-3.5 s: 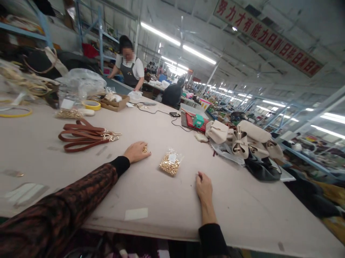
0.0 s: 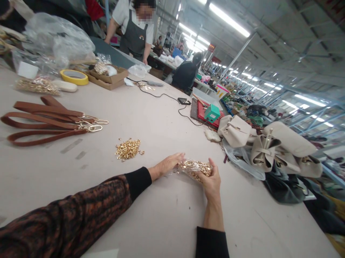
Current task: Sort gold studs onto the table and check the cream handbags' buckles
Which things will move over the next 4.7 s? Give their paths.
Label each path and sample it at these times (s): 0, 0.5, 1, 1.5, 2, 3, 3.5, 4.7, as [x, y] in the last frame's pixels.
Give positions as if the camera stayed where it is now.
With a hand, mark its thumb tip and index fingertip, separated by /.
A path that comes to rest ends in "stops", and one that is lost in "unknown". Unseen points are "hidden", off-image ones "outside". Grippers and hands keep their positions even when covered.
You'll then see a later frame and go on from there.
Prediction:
clear bag of gold stud caps: [195, 169] [197, 170] [199, 170] [199, 170] [200, 170] [202, 166] [192, 165] [195, 148]
left hand: [184, 154]/[187, 154] [187, 158]/[189, 157] [187, 160]/[187, 155] [187, 160]/[189, 156] [188, 158]/[190, 158] [189, 157]/[193, 153] [196, 174]/[192, 150] [187, 160]/[187, 143]
right hand: [197, 170]/[209, 160] [198, 170]/[212, 160] [202, 168]/[213, 161] [205, 168]/[217, 162] [206, 168]/[217, 162] [208, 163]/[205, 161] [198, 159]/[189, 157] [175, 159]/[173, 149]

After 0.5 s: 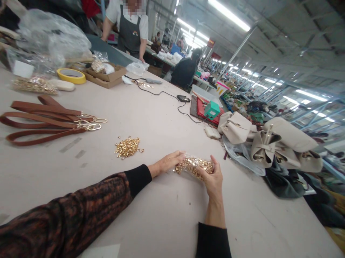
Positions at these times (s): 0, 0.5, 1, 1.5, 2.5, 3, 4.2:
clear bag of gold stud caps: [197, 166] [199, 167] [199, 166] [200, 166] [202, 162] [192, 161] [195, 145]
left hand: [186, 155]/[189, 154] [187, 156]/[187, 152] [187, 156]/[189, 153] [187, 155]/[190, 155] [188, 153]/[192, 150] [196, 170]/[192, 147] [186, 157]/[186, 139]
right hand: [198, 166]/[211, 157] [202, 165]/[213, 158] [205, 165]/[217, 159] [206, 164]/[217, 159] [208, 160]/[205, 158] [198, 156]/[189, 154] [174, 156]/[173, 146]

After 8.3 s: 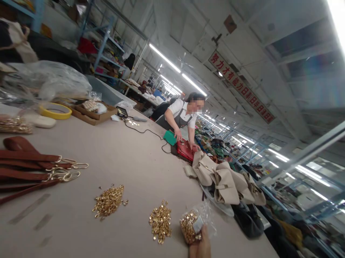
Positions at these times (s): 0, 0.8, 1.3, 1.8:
clear bag of gold stud caps: [194, 224] [196, 225] [205, 235] [175, 253]
clear bag of gold rivet posts: [13, 125] [109, 156] [139, 166] [158, 195]
right hand: [205, 224]/[199, 225] [209, 225]/[202, 220] [215, 230]/[209, 225] [189, 233]/[181, 231]

